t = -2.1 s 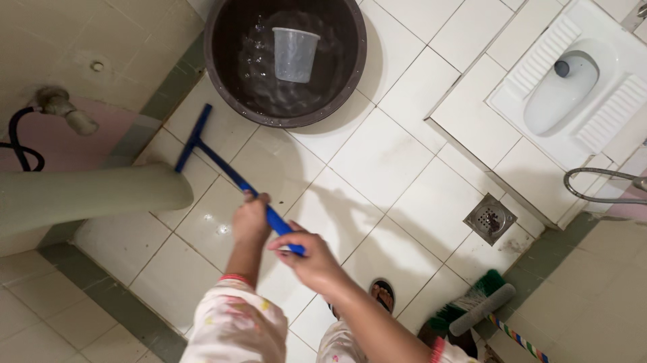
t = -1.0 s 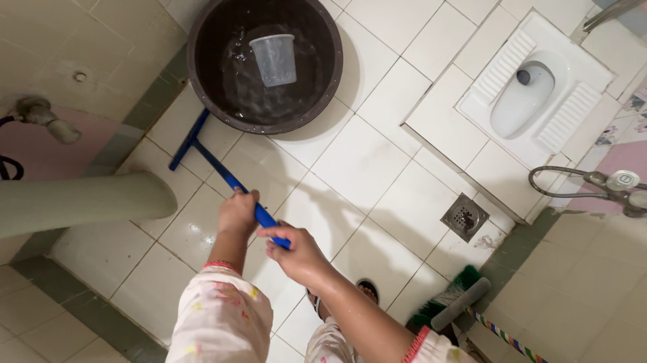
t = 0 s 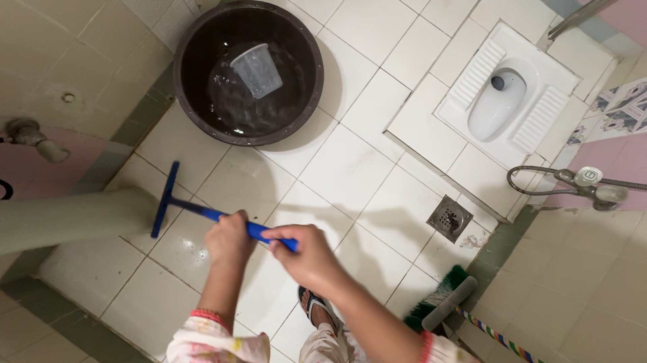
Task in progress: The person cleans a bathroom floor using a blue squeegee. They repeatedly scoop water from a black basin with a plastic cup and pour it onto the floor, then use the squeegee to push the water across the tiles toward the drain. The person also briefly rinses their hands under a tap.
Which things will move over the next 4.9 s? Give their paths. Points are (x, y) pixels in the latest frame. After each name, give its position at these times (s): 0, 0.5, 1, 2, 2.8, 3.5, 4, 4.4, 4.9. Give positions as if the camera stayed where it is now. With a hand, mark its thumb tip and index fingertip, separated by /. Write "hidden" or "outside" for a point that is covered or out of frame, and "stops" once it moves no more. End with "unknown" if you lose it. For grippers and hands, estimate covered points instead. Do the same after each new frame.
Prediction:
blue long-handled squeegee: (210, 214) (255, 209) (286, 206) (365, 226) (337, 278) (186, 286) (292, 256) (262, 265) (204, 267)
left hand: (250, 232)/(244, 226) (297, 225)/(296, 212) (330, 222)/(328, 213) (417, 237)/(416, 226) (395, 273)/(389, 262) (237, 278)/(233, 275) (346, 259)/(347, 254) (317, 274)/(319, 262) (241, 270)/(239, 254)
right hand: (271, 246)/(264, 239) (314, 245)/(309, 234) (362, 249)/(352, 239) (461, 263)/(451, 252) (393, 319)/(387, 307) (248, 310)/(240, 308) (394, 272)/(388, 267) (371, 289)/(365, 284) (274, 302)/(268, 293)

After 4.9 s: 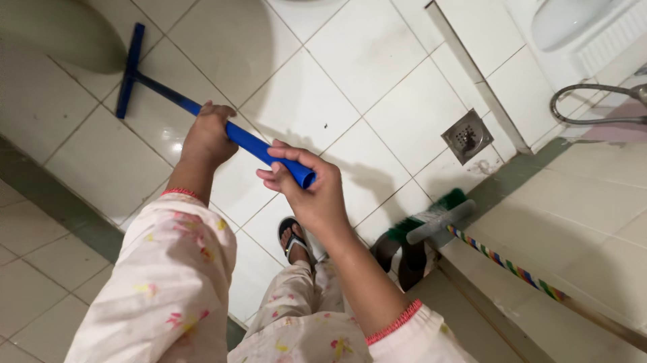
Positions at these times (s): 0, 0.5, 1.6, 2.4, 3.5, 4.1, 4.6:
blue long-handled squeegee: (190, 106) (285, 146) (178, 178) (52, 180) outside (1, 180) (33, 205)
left hand: (233, 132)/(235, 112) (333, 176)/(331, 172) (242, 199)/(239, 199) (89, 180)/(81, 168) (13, 208)/(28, 196) (52, 202)/(50, 183) (93, 231)/(94, 218)
right hand: (276, 167)/(270, 156) (433, 216)/(422, 202) (288, 257)/(278, 248) (27, 210)/(32, 193) (20, 285)/outside (68, 270)/(44, 265) (86, 301)/(76, 301)

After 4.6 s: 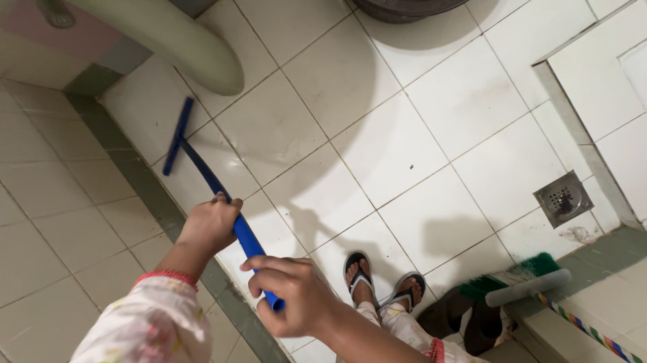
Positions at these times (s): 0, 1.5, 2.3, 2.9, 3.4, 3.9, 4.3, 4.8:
blue long-handled squeegee: (216, 187) (247, 219) (294, 240) (266, 169) (396, 243) (329, 149) (355, 184) (436, 286)
left hand: (231, 223)/(233, 211) (268, 246)/(270, 236) (341, 254)/(335, 248) (290, 191)/(286, 167) (424, 267)/(424, 251) (353, 168)/(367, 143) (380, 210)/(384, 198) (471, 308)/(471, 297)
right hand: (268, 298)/(263, 296) outside outside (320, 284)/(325, 289) outside (450, 272)/(449, 274) (442, 315)/(440, 302) outside

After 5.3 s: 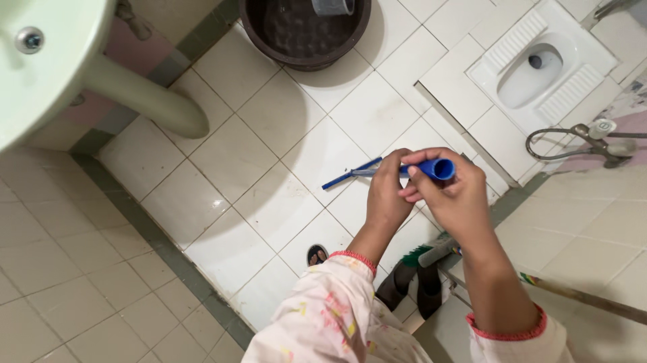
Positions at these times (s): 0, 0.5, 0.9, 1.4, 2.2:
blue long-handled squeegee: (368, 172) (368, 131) (351, 81) (348, 60) (307, 135)
left hand: (414, 177)/(410, 158) (379, 141)/(362, 109) (357, 94)/(349, 96) (359, 72)/(351, 72) (329, 146)/(289, 127)
right hand: (412, 170)/(409, 162) (366, 103)/(371, 106) (330, 80)/(336, 75) (330, 64)/(336, 57) (307, 148)/(297, 135)

